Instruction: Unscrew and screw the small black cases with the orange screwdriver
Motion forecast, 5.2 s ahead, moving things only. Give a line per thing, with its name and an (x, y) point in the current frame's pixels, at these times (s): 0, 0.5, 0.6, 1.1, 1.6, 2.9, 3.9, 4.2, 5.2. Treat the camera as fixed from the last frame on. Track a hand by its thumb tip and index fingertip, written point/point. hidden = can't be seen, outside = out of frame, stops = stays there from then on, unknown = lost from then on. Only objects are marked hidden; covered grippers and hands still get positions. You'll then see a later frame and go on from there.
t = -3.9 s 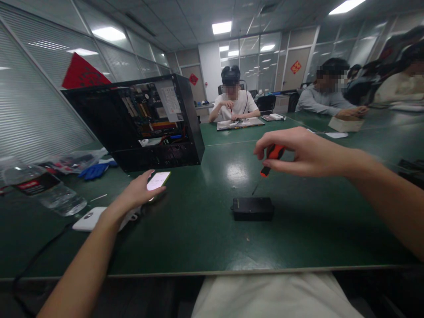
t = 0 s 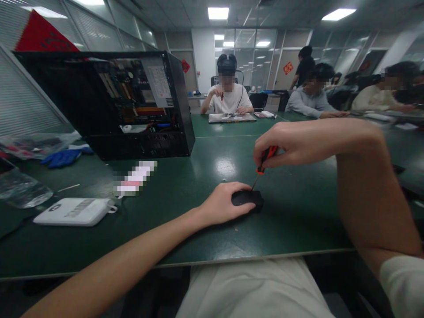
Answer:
orange and black screwdriver: (262, 168) (266, 165) (266, 166) (265, 168) (261, 165) (256, 182) (251, 182) (248, 174) (270, 186)
left hand: (255, 207)/(254, 193) (254, 207)/(254, 192) (254, 207)/(254, 192) (255, 207)/(254, 192) (250, 210)/(253, 192) (241, 212)/(246, 194) (240, 212)/(245, 192) (241, 212)/(246, 193) (244, 210)/(247, 195)
right hand: (269, 167)/(262, 173) (275, 164)/(264, 168) (275, 164)/(264, 169) (270, 167)/(263, 170) (261, 163)/(249, 167) (264, 183)/(260, 186) (254, 176)/(254, 181) (240, 167)/(251, 167) (289, 186)/(279, 190)

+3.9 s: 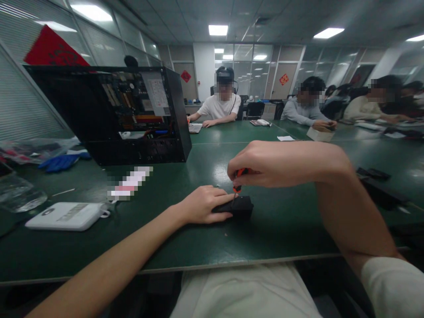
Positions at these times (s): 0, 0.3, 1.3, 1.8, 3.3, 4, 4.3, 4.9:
orange and black screwdriver: (237, 187) (236, 180) (259, 192) (263, 173) (268, 182) (269, 183) (269, 183) (265, 183)
small black case with green circuit board: (235, 208) (236, 209) (236, 209) (232, 201) (238, 200) (238, 200) (238, 200) (236, 204)
left hand: (231, 217)/(237, 198) (232, 217)/(237, 199) (235, 215)/(238, 200) (231, 206)/(232, 192) (251, 207)/(247, 194) (250, 207)/(245, 194) (250, 207)/(246, 194) (247, 214)/(246, 198)
right hand: (239, 182)/(241, 187) (229, 173)/(239, 173) (275, 191)/(267, 195) (269, 177)/(265, 175) (274, 185)/(268, 184) (274, 188)/(268, 185) (275, 188)/(268, 186) (271, 185)/(262, 186)

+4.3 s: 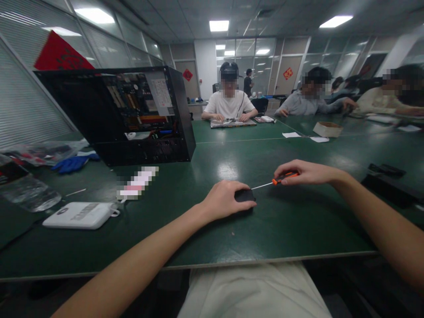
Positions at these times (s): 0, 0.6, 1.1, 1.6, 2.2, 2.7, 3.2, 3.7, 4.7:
orange and black screwdriver: (276, 181) (272, 181) (261, 188) (264, 195) (258, 194) (259, 190) (271, 189) (265, 189) (263, 193)
flat black case lid: (243, 194) (242, 198) (240, 202) (241, 195) (240, 193) (241, 188) stops
left hand: (256, 205)/(252, 192) (254, 213)/(252, 196) (250, 219)/(250, 202) (253, 209)/(250, 194) (244, 203)/(243, 192) (246, 196)/(242, 185) (240, 199)/(238, 188) (239, 198)/(239, 185) (240, 197)/(240, 182)
right hand: (281, 186)/(274, 184) (277, 183)/(268, 184) (265, 187)/(257, 190) (265, 205)/(266, 204) (257, 202)/(260, 203) (257, 197)/(259, 199) (269, 197)/(273, 196) (265, 196)/(266, 196) (261, 202)/(269, 199)

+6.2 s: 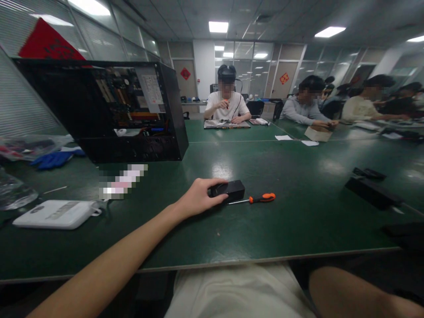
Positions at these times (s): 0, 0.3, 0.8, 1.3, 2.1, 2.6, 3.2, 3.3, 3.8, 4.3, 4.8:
small black case with green circuit board: (228, 193) (230, 192) (228, 193) (228, 193) (227, 192) (303, 137) (326, 165) (329, 168) stops
flat black case lid: (227, 186) (229, 187) (223, 175) (213, 181) (219, 179) (216, 183) (216, 183) (216, 183) (227, 180) (227, 184) (267, 149)
left hand: (228, 196)/(229, 185) (228, 197)/(229, 185) (219, 176)/(222, 178) (210, 174)/(212, 175) (210, 178)/(213, 178) (210, 179)/(210, 178) (211, 180)/(212, 182) (213, 179)/(213, 181) (225, 181)/(227, 179) (224, 182)/(228, 182) (217, 176)/(221, 168)

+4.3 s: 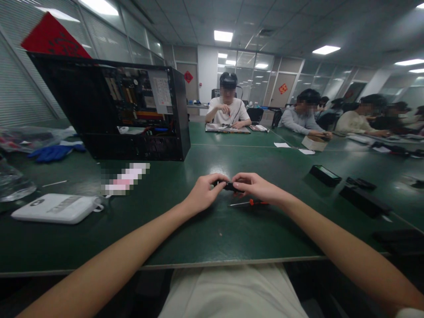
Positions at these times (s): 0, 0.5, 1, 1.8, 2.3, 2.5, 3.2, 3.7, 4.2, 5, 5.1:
flat black case lid: (229, 185) (268, 155) (324, 169) (323, 170) (323, 169) (322, 169) (319, 168) (322, 171) stops
left hand: (226, 184)/(230, 184) (220, 178)/(224, 170) (221, 180)/(228, 178) (221, 181)/(228, 181) (221, 183)/(229, 185) (221, 182)/(229, 185) (222, 184)/(229, 188) stops
right hand: (231, 186)/(231, 187) (270, 159)/(269, 158) (322, 170)/(324, 170) (318, 168)/(323, 169) (316, 167)/(322, 168) (316, 167)/(321, 168) (315, 170)/(319, 167) (326, 173)/(328, 172) (336, 169)/(338, 169) (349, 197)/(364, 195) (350, 198)/(365, 197)

